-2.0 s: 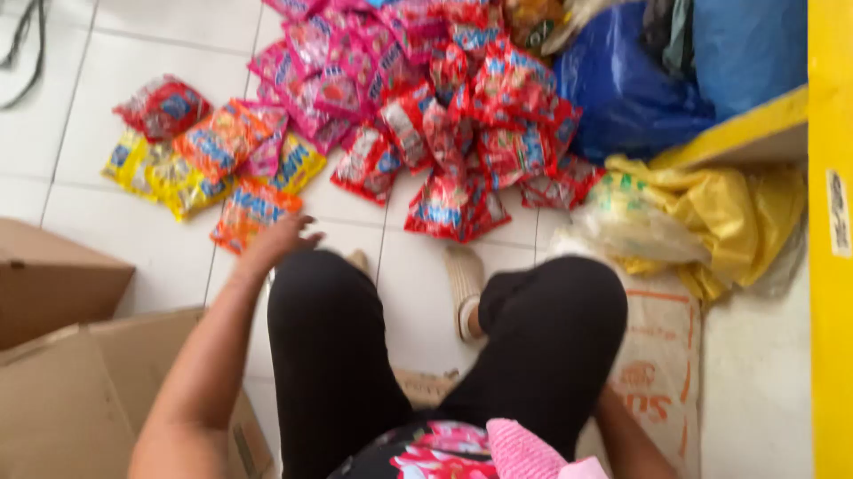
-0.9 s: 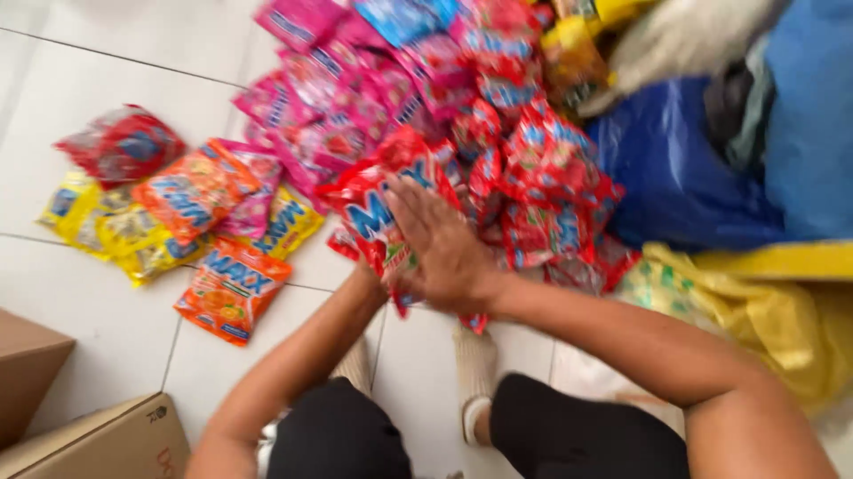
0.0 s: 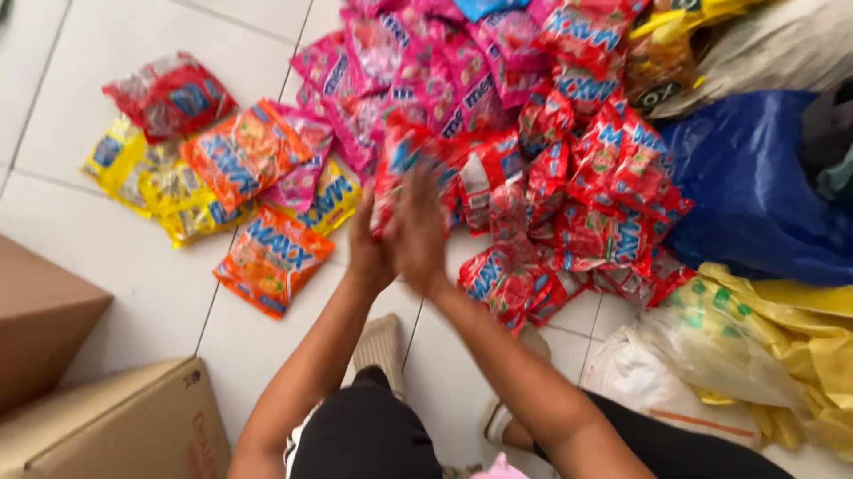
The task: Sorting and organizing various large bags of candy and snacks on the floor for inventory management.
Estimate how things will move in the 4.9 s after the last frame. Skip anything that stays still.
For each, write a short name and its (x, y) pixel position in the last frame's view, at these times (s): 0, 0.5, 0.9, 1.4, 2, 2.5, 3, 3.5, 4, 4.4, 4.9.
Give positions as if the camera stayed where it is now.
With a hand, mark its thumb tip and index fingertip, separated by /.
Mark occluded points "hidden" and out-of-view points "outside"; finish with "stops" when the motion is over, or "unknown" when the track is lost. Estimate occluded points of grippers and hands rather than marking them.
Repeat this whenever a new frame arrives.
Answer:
red Maxx candy bag: (407, 173) (429, 220) (391, 255) (342, 262) (342, 273) (336, 284) (345, 261) (345, 270) stops
orange Maxx candy bag: (273, 261) (273, 261) (273, 261) (273, 261) (273, 261) (247, 272) (280, 298) (294, 308) (298, 310) (298, 310) hidden
orange Maxx candy bag: (245, 153) (245, 153) (245, 153) (245, 153) (245, 153) (245, 153) (245, 153) (245, 153) (225, 186) (196, 238) (275, 317)
left hand: (372, 202)/(403, 186) (416, 242)/(410, 228) (395, 254)/(373, 262) (334, 276)/(313, 272) (340, 297)/(330, 270) (291, 284)/(279, 262) (306, 292)/(290, 272) (326, 304)/(310, 282) (231, 208)/(240, 214) (195, 229)/(195, 228) (278, 291)/(261, 297)
right hand: (394, 218)/(422, 173) (443, 239)/(440, 219) (419, 240)/(407, 247) (343, 292)/(346, 260) (342, 308)/(345, 270) (323, 321)/(316, 287) (327, 291)/(324, 257) (326, 305)/(312, 281) (328, 304)/(316, 279) (350, 256)/(354, 233) (329, 312)/(332, 287)

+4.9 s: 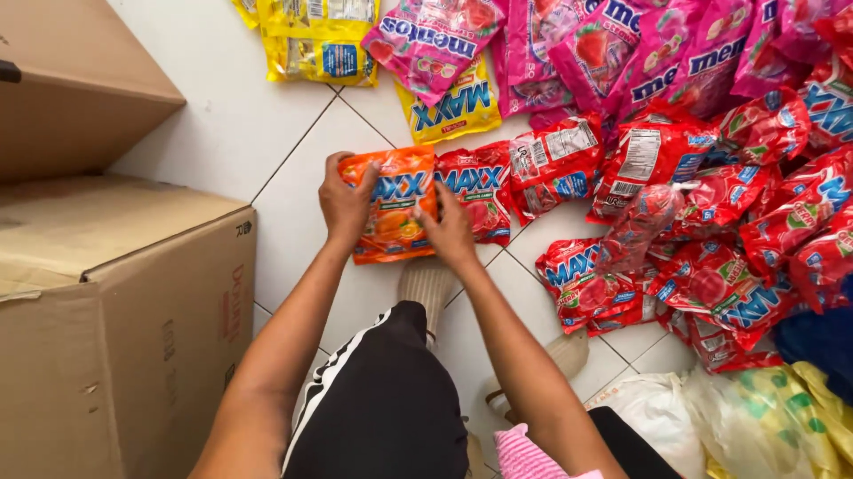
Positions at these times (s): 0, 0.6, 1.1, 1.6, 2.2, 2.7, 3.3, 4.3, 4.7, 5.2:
yellow Maxx candy bag: (320, 41) (320, 41) (327, 53) (336, 49) (329, 212) (307, 192) (303, 201) (302, 211) stops
yellow Maxx candy bag: (452, 104) (452, 104) (452, 104) (452, 104) (452, 104) (452, 104) (452, 104) (464, 83) (484, 225) (474, 227)
left hand: (379, 163)/(355, 158) (398, 182)/(391, 155) (344, 82)/(334, 53) (305, 72)/(301, 66) (288, 183)/(290, 193) (260, 165)/(262, 171) (356, 191)/(341, 164) (413, 201)/(395, 170) (478, 238)/(466, 181) (469, 222)/(463, 212)
right hand: (416, 211)/(431, 186) (398, 236)/(407, 199) (404, 235)/(410, 197) (402, 233)/(407, 193) (362, 216)/(371, 212) (395, 244)/(365, 220) (396, 261)/(388, 214) (481, 98)/(481, 97) (507, 217)/(505, 212) (505, 245)/(495, 237)

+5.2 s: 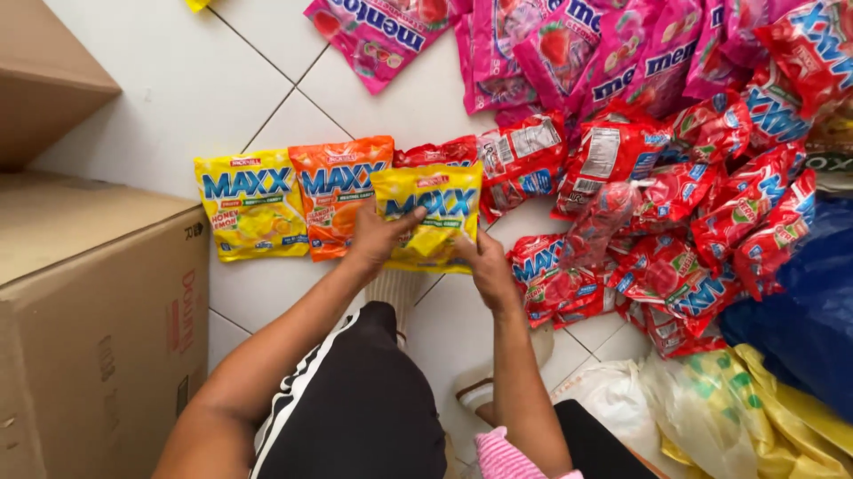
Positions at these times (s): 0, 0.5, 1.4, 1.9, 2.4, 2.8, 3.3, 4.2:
yellow Maxx candy bag: (428, 217) (350, 211) (242, 186) (254, 192) (254, 192) (254, 192) (254, 192) hidden
yellow Maxx candy bag: (199, 4) hidden hidden hidden hidden (436, 166) (429, 240) (233, 205)
left hand: (423, 212)/(418, 203) (315, 189)/(320, 199) (266, 180)/(235, 153) (222, 39)/(194, 33) outside (437, 213)/(434, 194) (411, 193)/(404, 197) (186, 154)/(176, 160)
right hand: (461, 235)/(451, 227) (392, 231)/(393, 218) (312, 258)/(298, 219) (335, 262)/(324, 230) (389, 233)/(388, 211) (426, 215)/(449, 178) (458, 228)/(459, 212) (302, 253)/(297, 225)

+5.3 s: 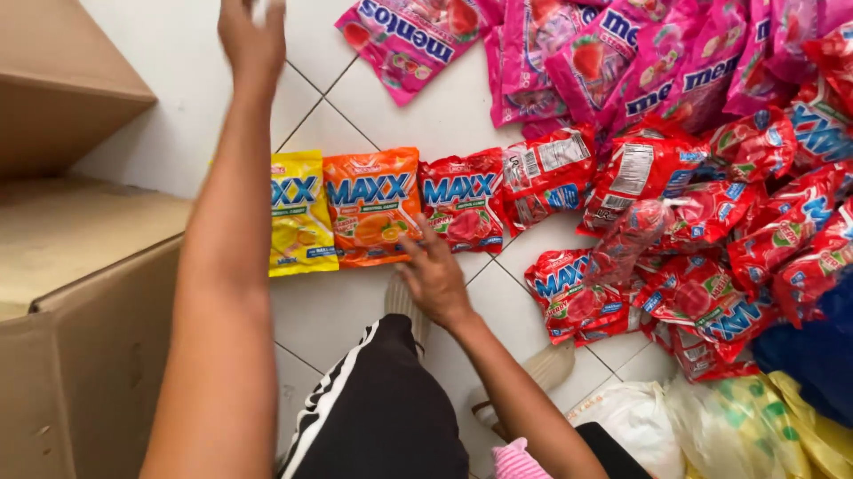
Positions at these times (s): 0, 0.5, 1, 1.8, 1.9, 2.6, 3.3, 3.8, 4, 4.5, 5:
crumpled red Maxx candy bag: hidden hidden hidden (499, 259) (500, 261) (487, 247) (478, 254) (485, 277) (482, 276) (479, 271) (503, 305)
right hand: (400, 270)/(401, 234) (452, 271)/(461, 241) (463, 255)/(476, 224) (513, 248)/(516, 247) (521, 249)/(519, 247) (499, 283)/(494, 273) (486, 284)/(498, 253) (504, 274)/(494, 273) (528, 274)/(523, 266) (511, 266)/(511, 255) (518, 286)/(508, 289)

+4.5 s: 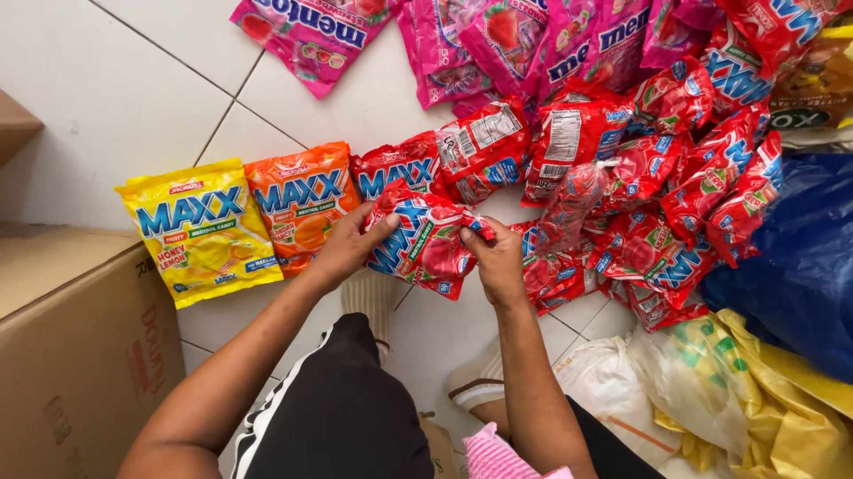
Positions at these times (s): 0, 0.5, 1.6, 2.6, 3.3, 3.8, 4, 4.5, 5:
crumpled red Maxx candy bag: (426, 239) (450, 270) outside outside outside outside hidden hidden hidden
red Maxx candy bag: (482, 150) (482, 150) (482, 150) (482, 150) (482, 150) (482, 150) (482, 150) (482, 150) (462, 116)
left hand: (392, 217)/(400, 208) (424, 347)/(427, 267) outside outside outside outside outside (282, 334)/(273, 320) (405, 212)/(405, 190)
right hand: (461, 230)/(459, 219) (466, 249)/(458, 253) (344, 424)/(311, 393) (485, 226)/(455, 225) (360, 287)/(360, 253) (365, 302)/(356, 288) (403, 266)/(386, 267) (428, 257)/(436, 248) (463, 141)/(478, 138)

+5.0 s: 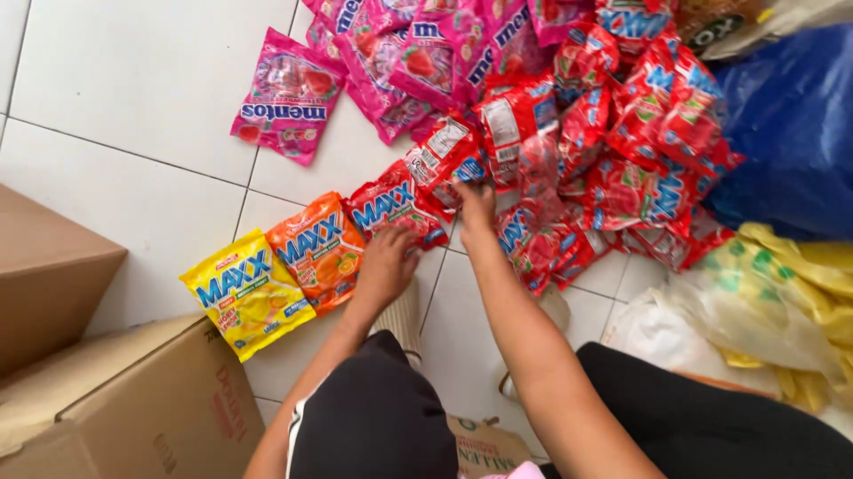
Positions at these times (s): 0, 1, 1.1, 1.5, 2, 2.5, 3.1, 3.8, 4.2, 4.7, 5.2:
red Maxx candy bag: (396, 210) (396, 210) (396, 210) (396, 210) (396, 210) (396, 210) (396, 210) (396, 210) (397, 212) (437, 228) (427, 227)
red Maxx candy bag: (446, 160) (391, 248) (372, 267) (393, 253) (394, 222) (386, 224) (391, 220) (303, 264) (287, 265) stops
left hand: (418, 253)/(412, 235) (364, 247)/(381, 224) (353, 245)/(384, 225) (351, 252)/(385, 249) (387, 240)/(373, 240) (382, 229)/(365, 201) (386, 224)/(364, 199) (285, 260)/(271, 237) (354, 212)/(342, 192) (421, 241)/(397, 218) (407, 233)/(368, 204)
right hand: (457, 180)/(470, 173) (342, 287)/(356, 225) (369, 252)/(378, 211) (439, 235)/(437, 218) (415, 194)/(423, 207) (388, 234)/(392, 201) (409, 226)/(410, 197) (379, 239)/(375, 214) (379, 249)/(368, 219) (456, 255)/(432, 251) (438, 254)/(425, 251)

